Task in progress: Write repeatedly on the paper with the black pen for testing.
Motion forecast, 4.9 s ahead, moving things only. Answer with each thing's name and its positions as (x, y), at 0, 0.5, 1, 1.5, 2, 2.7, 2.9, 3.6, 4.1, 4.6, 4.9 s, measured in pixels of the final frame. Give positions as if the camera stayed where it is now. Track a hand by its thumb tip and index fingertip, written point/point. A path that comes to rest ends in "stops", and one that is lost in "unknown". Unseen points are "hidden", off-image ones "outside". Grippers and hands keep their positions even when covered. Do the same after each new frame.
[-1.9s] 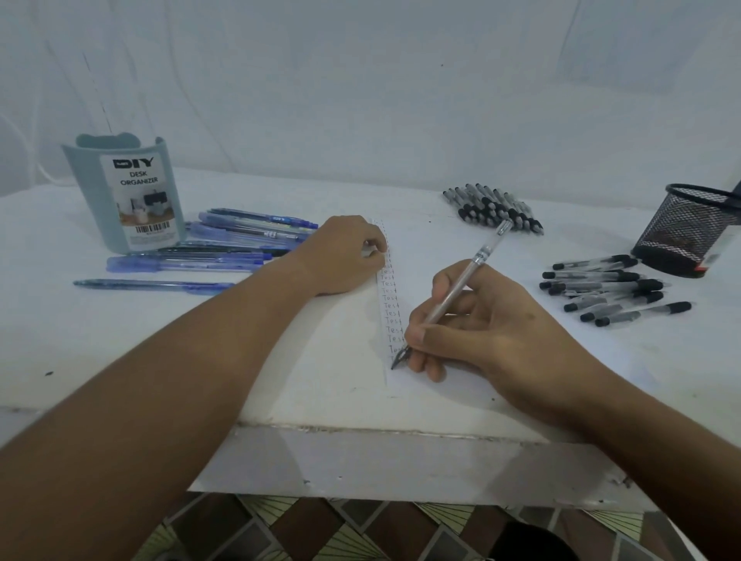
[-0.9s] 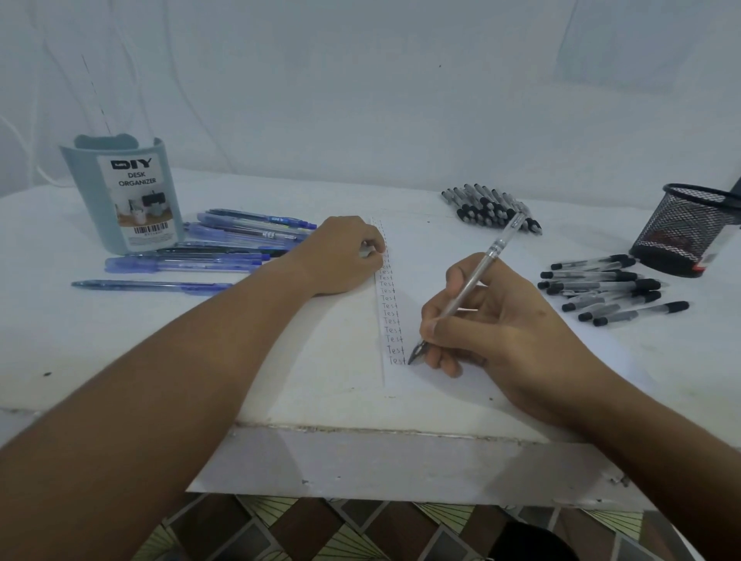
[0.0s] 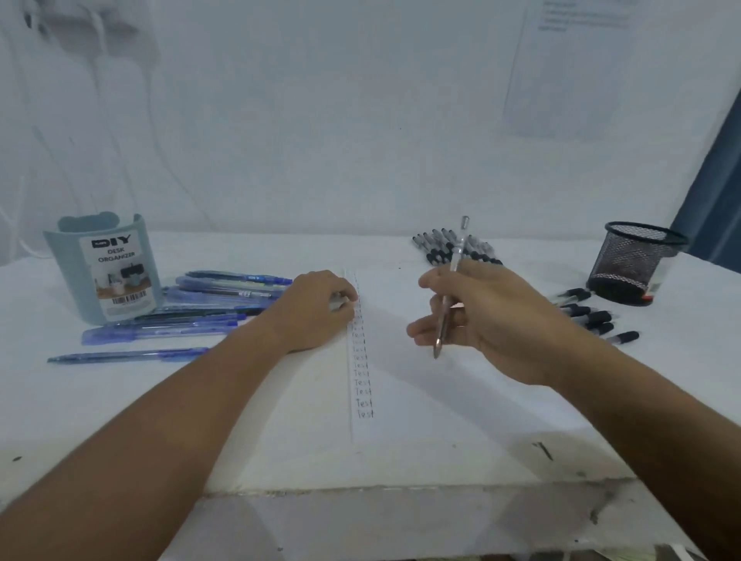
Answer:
silver-grey pen: (452, 287) (555, 279) outside outside outside hidden hidden hidden hidden hidden hidden
black pen with clear barrel: hidden hidden hidden hidden hidden hidden hidden hidden hidden (526, 304) (475, 296)
left hand: (351, 301)/(358, 297) (478, 282)/(483, 267) outside outside outside outside outside outside (475, 308)/(482, 293) (393, 312)/(400, 301) (370, 304)/(376, 290)
right hand: (430, 283)/(417, 287) (558, 298)/(542, 300) outside outside outside outside outside outside (595, 348)/(570, 339) (526, 293)/(514, 287) (465, 265)/(446, 238)

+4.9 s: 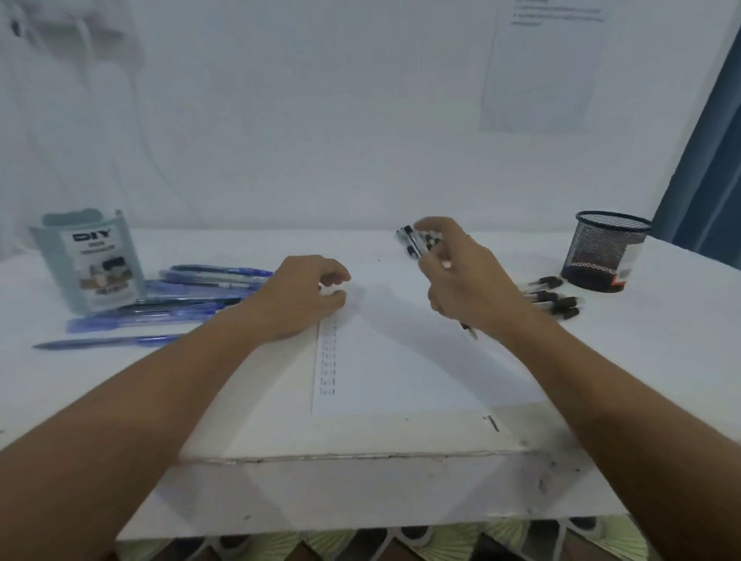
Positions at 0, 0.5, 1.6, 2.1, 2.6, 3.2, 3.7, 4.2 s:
black pen with clear barrel: (440, 281) (423, 309) (374, 320) (375, 320) (374, 321) (375, 322) (377, 317) (381, 316)
left hand: (343, 292)/(350, 279) (339, 291)/(339, 281) (327, 296)/(333, 290) stops
right hand: (429, 252)/(412, 226) (396, 282)/(386, 259) (335, 363)/(350, 338) (335, 366)/(351, 344) (335, 367)/(351, 345) (340, 367)/(353, 345) stops

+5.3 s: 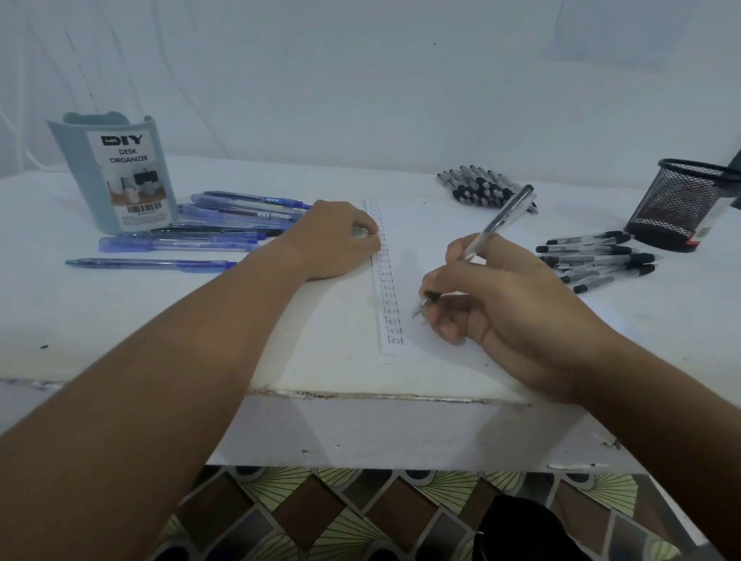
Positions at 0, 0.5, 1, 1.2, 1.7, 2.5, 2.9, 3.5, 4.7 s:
black pen with clear barrel: (475, 249) (497, 207) (526, 163) (523, 159) (509, 181) hidden hidden hidden hidden
black pen with clear barrel: hidden hidden hidden hidden hidden hidden (579, 235) (476, 179) (466, 254)
white sheet of paper: (477, 280) (477, 280) (487, 221) (490, 219) (472, 223) (485, 278) stops
left hand: (378, 234)/(382, 231) (374, 234)/(379, 228) (379, 235)/(385, 229) (381, 236)/(391, 229) (384, 239)/(394, 230) (409, 255)/(396, 236) (401, 249)/(395, 235) stops
right hand: (425, 280)/(448, 267) (499, 167)/(461, 197) (520, 174)/(520, 163) (528, 174)/(524, 169) (498, 171)/(508, 174) (569, 224)/(535, 235) (569, 221)/(549, 229) (461, 171)/(449, 136) (427, 277)/(438, 251)

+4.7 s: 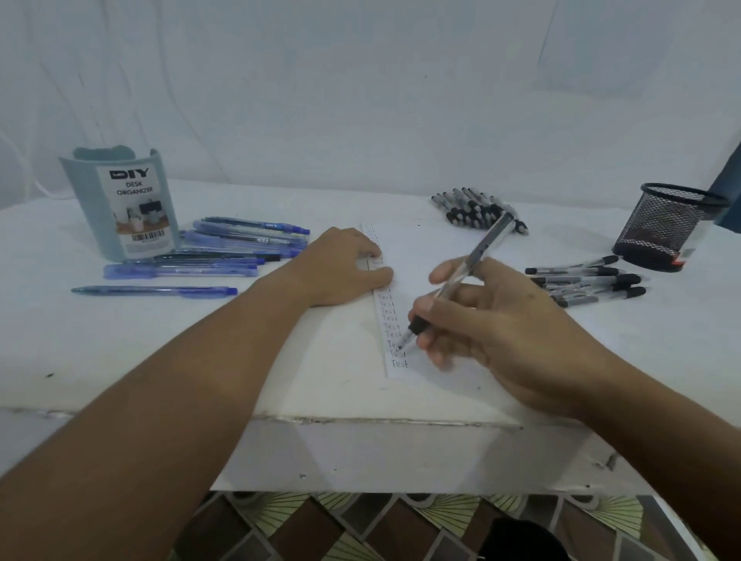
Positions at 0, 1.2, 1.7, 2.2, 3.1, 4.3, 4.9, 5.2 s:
black pen with clear barrel: (457, 280) (459, 291) (462, 287) (462, 290) (471, 282) (526, 185) (514, 210) (510, 212)
left hand: (393, 269)/(384, 250) (391, 269)/(384, 250) (391, 269)/(384, 251) (390, 268)/(385, 250) (391, 268)/(384, 250) (374, 250)/(382, 245) stops
right hand: (420, 303)/(430, 277) (409, 341)/(428, 312) (412, 345)/(430, 310) (417, 344)/(434, 310) (427, 330)/(446, 298) (513, 173)/(503, 183) (534, 204)/(534, 193) (525, 207)/(518, 212)

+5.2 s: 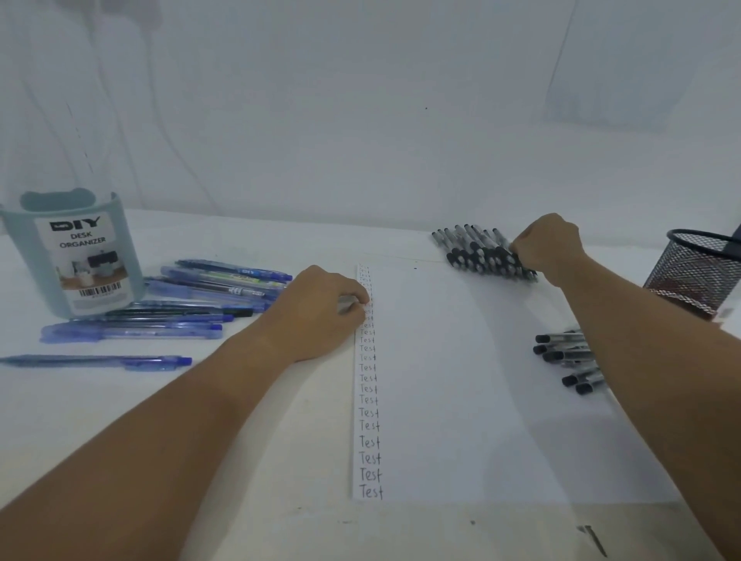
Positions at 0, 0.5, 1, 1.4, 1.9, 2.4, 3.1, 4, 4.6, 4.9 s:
black pen with clear barrel: (570, 337) (570, 337) (570, 337) (592, 339) (471, 229) (430, 227) (411, 227) stops
right hand: (534, 250)/(525, 255) (537, 250)/(535, 251) (549, 309)/(525, 315) (565, 339)/(548, 338) (457, 197)/(428, 183) (436, 203)/(426, 221) (384, 251)/(398, 238) (385, 256)/(399, 241) stops

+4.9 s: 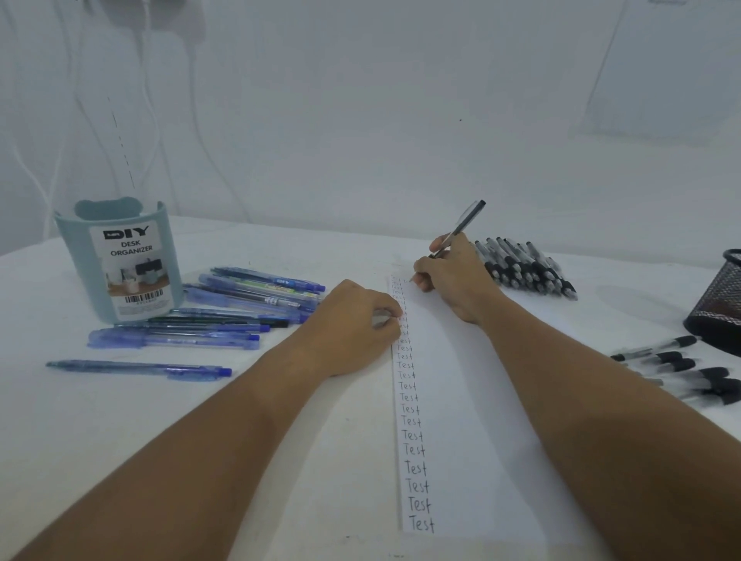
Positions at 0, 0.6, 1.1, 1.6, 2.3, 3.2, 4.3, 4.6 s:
black pen with clear barrel: (448, 239) (453, 241) (451, 240) (494, 222) (536, 203) (545, 266) hidden hidden
black pen with clear barrel: (654, 349) (654, 349) (654, 349) (654, 349) hidden hidden (660, 352) (613, 318)
right hand: (423, 266)/(435, 252) (426, 267)/(439, 252) (425, 267)/(435, 253) (485, 205)/(471, 213) (529, 200)/(519, 204) (548, 253)/(544, 254) (660, 335)/(616, 349) (599, 294)/(577, 302)

